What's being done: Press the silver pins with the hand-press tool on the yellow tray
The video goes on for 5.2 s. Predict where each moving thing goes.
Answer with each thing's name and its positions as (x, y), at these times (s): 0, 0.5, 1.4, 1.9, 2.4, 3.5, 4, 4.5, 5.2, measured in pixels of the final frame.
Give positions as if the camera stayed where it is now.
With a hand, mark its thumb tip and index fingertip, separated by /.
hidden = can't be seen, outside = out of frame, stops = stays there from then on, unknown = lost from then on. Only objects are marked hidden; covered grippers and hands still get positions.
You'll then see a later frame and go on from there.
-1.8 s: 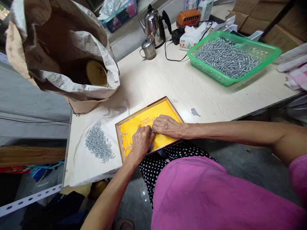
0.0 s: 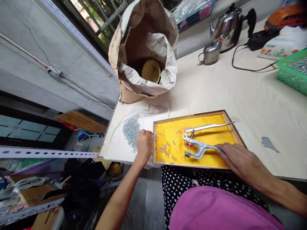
silver hand-press pliers: (201, 142) (200, 141) (196, 144) (196, 145) (196, 145) (193, 143) stops
small silver pin: hidden hidden hidden (142, 139) (141, 139) (187, 151) (188, 152) (188, 153) (191, 154)
left hand: (151, 133)/(152, 135) (138, 132)/(141, 134) (144, 139)/(146, 139) (145, 135)/(142, 135) unknown
right hand: (218, 153)/(214, 151) (217, 152)/(212, 151) (213, 151)/(214, 157) (177, 142)/(175, 139) (138, 137)/(142, 140) (212, 146)/(210, 150) (214, 148)/(211, 152) (214, 149)/(209, 151) (206, 150)/(200, 129)

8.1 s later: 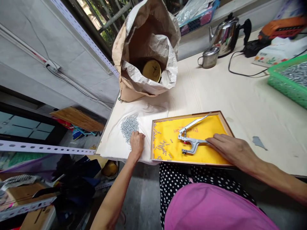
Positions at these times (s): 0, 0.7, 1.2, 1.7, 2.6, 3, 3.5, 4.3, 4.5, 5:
silver hand-press pliers: (193, 137) (189, 138) (187, 140) (188, 141) (193, 140) (190, 140) (184, 141) (191, 138) stops
small silver pin: hidden hidden hidden hidden hidden hidden hidden (176, 140) (185, 146) (185, 149)
left hand: (143, 136)/(143, 138) (183, 147)/(182, 150) (183, 149)/(181, 154) (184, 150)/(180, 156) (195, 143)/(192, 133) (191, 140)/(188, 131) (156, 125)/(155, 126) (175, 139)/(173, 140) (187, 145)/(183, 147) (189, 147)/(182, 152)
right hand: (212, 144)/(209, 145) (207, 142)/(205, 145) (205, 145)/(202, 143) (199, 143)/(190, 124) (197, 140)/(198, 134) (195, 141)/(195, 135) (198, 145)/(199, 148) (208, 141)/(208, 145) stops

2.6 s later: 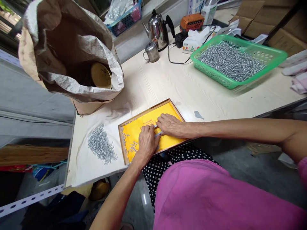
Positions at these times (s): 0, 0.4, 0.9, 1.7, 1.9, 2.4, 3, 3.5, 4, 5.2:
silver hand-press pliers: (157, 133) (155, 134) (150, 136) (154, 132) (154, 132) (154, 132) (155, 133) (155, 134) stops
small silver pin: hidden hidden hidden (143, 138) (151, 141) (152, 143) (153, 144) stops
left hand: (159, 134)/(155, 127) (156, 133)/(152, 126) (121, 132)/(122, 132) (140, 139)/(141, 140) (151, 140)/(151, 142) (154, 141)/(151, 147) (154, 143)/(152, 149) (153, 145)/(152, 152) (153, 145)/(152, 150) (156, 144)/(151, 152)
right hand: (160, 131)/(160, 126) (158, 133)/(157, 128) (162, 135)/(164, 137) (167, 129)/(169, 132) (167, 129)/(168, 133) (168, 129)/(168, 133) (161, 127)/(161, 127) (152, 117)/(154, 119) (155, 121)/(155, 119) (167, 136)/(158, 124)

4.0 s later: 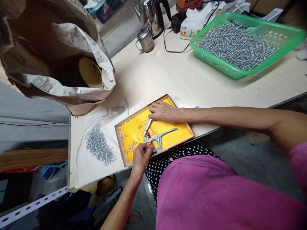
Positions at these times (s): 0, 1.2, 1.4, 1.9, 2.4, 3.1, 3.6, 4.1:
silver hand-press pliers: (154, 134) (155, 135) (156, 135) (160, 133) (153, 133) (143, 133) (153, 125) (157, 127)
left hand: (153, 146)/(152, 150) (155, 145)/(150, 153) (152, 142)/(150, 145) (165, 133)/(159, 127) (155, 130)/(149, 124) (111, 151)/(116, 152) (109, 151)/(112, 149) (113, 149)/(116, 149)
right hand: (153, 119)/(152, 117) (167, 135)/(156, 123) (167, 134)/(156, 124) (164, 133)/(165, 127) (160, 131)/(160, 129) (158, 131)/(161, 133) (167, 124)/(170, 127) (172, 125)/(173, 129)

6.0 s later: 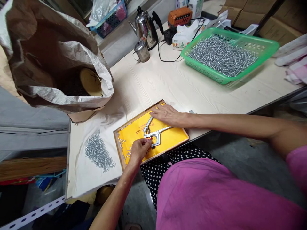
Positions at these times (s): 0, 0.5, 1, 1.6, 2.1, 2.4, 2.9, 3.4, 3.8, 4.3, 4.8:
silver hand-press pliers: hidden (156, 133) (155, 134) (156, 134) (149, 139) (143, 135) (148, 131) (150, 138) stops
left hand: (154, 141)/(151, 146) (155, 142)/(152, 150) (156, 140)/(150, 133) (157, 137)/(156, 134) (141, 136)/(140, 137) (133, 146)/(135, 149) (136, 151)/(138, 150) (103, 151)/(105, 150) (102, 151)/(104, 151) (101, 154)/(105, 154) (113, 150)/(116, 150)

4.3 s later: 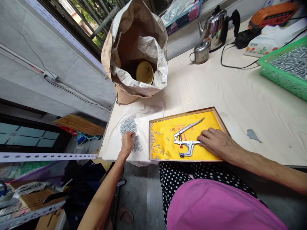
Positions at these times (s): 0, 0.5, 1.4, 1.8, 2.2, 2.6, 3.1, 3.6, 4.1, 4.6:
small silver pin: hidden hidden (140, 138) (148, 138) (154, 140) (154, 137) (158, 133) (158, 134) (161, 138) (164, 137)
left hand: (133, 134)/(136, 135) (144, 135)/(146, 136) (143, 138)/(139, 137) (151, 138)/(147, 137) (156, 140)/(154, 140) (157, 135)/(154, 136) (160, 133)/(159, 135) (161, 133)/(159, 136) (163, 137)/(162, 139) (165, 137)/(165, 138)
right hand: (199, 142)/(200, 142) (199, 143)/(199, 141) (162, 118)/(162, 121) (167, 119)/(168, 121) (164, 123)/(163, 123) (160, 125)/(155, 124) (160, 133)/(156, 131) (167, 137)/(162, 134) (167, 137)/(170, 137) (164, 139)/(163, 136)

